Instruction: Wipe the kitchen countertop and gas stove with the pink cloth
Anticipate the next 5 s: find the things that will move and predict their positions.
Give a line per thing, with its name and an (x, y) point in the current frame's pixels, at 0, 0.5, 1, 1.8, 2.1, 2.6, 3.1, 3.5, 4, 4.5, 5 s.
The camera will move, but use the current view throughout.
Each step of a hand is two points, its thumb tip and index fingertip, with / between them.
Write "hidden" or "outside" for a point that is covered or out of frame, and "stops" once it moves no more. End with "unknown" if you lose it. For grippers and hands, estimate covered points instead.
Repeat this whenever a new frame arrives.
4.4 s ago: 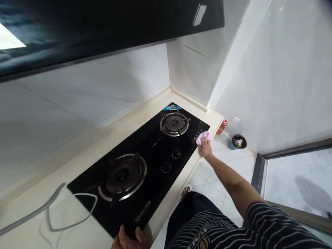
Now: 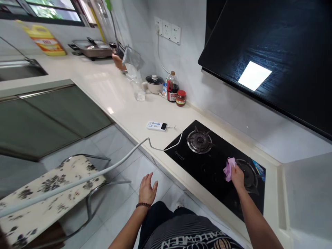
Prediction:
pink cloth: (229, 169) (198, 162) (192, 166) (180, 154) (181, 152) (178, 155) (177, 146) (177, 149) (178, 132) (168, 143) (167, 143)
white power bank: (157, 126) (157, 126) (157, 127) (150, 124) (148, 125) stops
left hand: (155, 181)/(152, 173) (148, 157)/(146, 151) (153, 132)/(157, 122) (151, 131)/(146, 124) (145, 133)/(138, 125) (140, 137)/(135, 130) (149, 146)/(149, 139) (176, 159)/(182, 151) (177, 136)/(182, 134) (162, 147)/(170, 145) (161, 148)/(169, 146)
right hand: (232, 165)/(230, 165) (195, 167)/(193, 161) (187, 173)/(186, 165) (178, 162)/(176, 153) (178, 159)/(177, 150) (175, 163)/(173, 155) (173, 153)/(173, 145) (179, 160)/(181, 155) (188, 185)/(189, 183) (179, 188)/(181, 186) (174, 183)/(176, 181)

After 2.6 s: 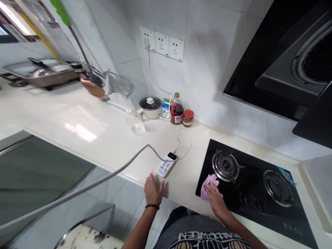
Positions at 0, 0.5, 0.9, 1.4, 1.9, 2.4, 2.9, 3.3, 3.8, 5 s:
pink cloth: (209, 185) (205, 175) (206, 179) (199, 158) (192, 173) (192, 174) (196, 159) (195, 163) (188, 181) (205, 184)
left hand: (162, 181)/(151, 173) (177, 189)/(173, 179) (210, 191)/(212, 179) (200, 163)/(202, 157) (188, 181)/(194, 176) (188, 183)/(195, 177) (193, 166)/(198, 161) (192, 171)/(198, 166) (183, 188)/(192, 181) (201, 195)/(208, 190)
right hand: (211, 197)/(203, 186) (205, 186)/(200, 176) (220, 197)/(217, 188) (239, 223)/(235, 216) (231, 230)/(228, 223) (224, 227)/(222, 219) (221, 223)/(218, 215) (218, 233)/(216, 225) (223, 228)/(220, 220) (220, 246)/(218, 237)

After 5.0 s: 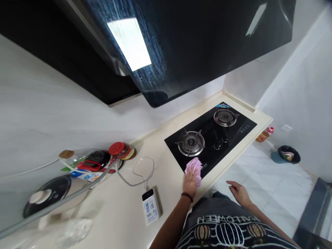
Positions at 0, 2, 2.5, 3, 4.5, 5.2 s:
pink cloth: (193, 170) (178, 188) (158, 157) hidden (175, 181) (181, 181)
left hand: (198, 178)/(199, 170) (182, 199)/(181, 187) (167, 161)/(163, 155) unknown
right hand: (229, 186)/(226, 183) (224, 189)/(221, 185) (228, 194)/(226, 190) (224, 191)/(221, 187) unknown

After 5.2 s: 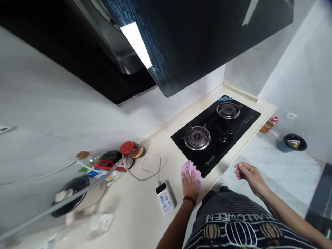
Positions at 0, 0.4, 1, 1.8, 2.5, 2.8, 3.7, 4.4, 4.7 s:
pink cloth: (191, 173) (188, 175) (191, 176) (203, 177) (189, 198) (183, 167) (143, 175) (174, 185) (192, 192)
white power bank: (164, 199) (164, 199) (162, 199) (164, 195) (142, 209) (133, 224) (114, 236) (129, 209) (139, 197)
left hand: (195, 181)/(192, 171) (192, 185)/(189, 175) (179, 186)/(171, 180) (171, 193)/(155, 194) (153, 206)/(137, 205) (147, 220)/(130, 220) (134, 232)/(115, 236) (145, 208)/(130, 204) (153, 196)/(138, 191)
right hand: (237, 163)/(236, 169) (229, 162)/(227, 167) (211, 180)/(209, 171) (209, 180)/(204, 179) (190, 210)/(184, 200) (182, 175)/(181, 168) (142, 181)/(141, 178) (174, 193)/(172, 185) (191, 200)/(189, 190)

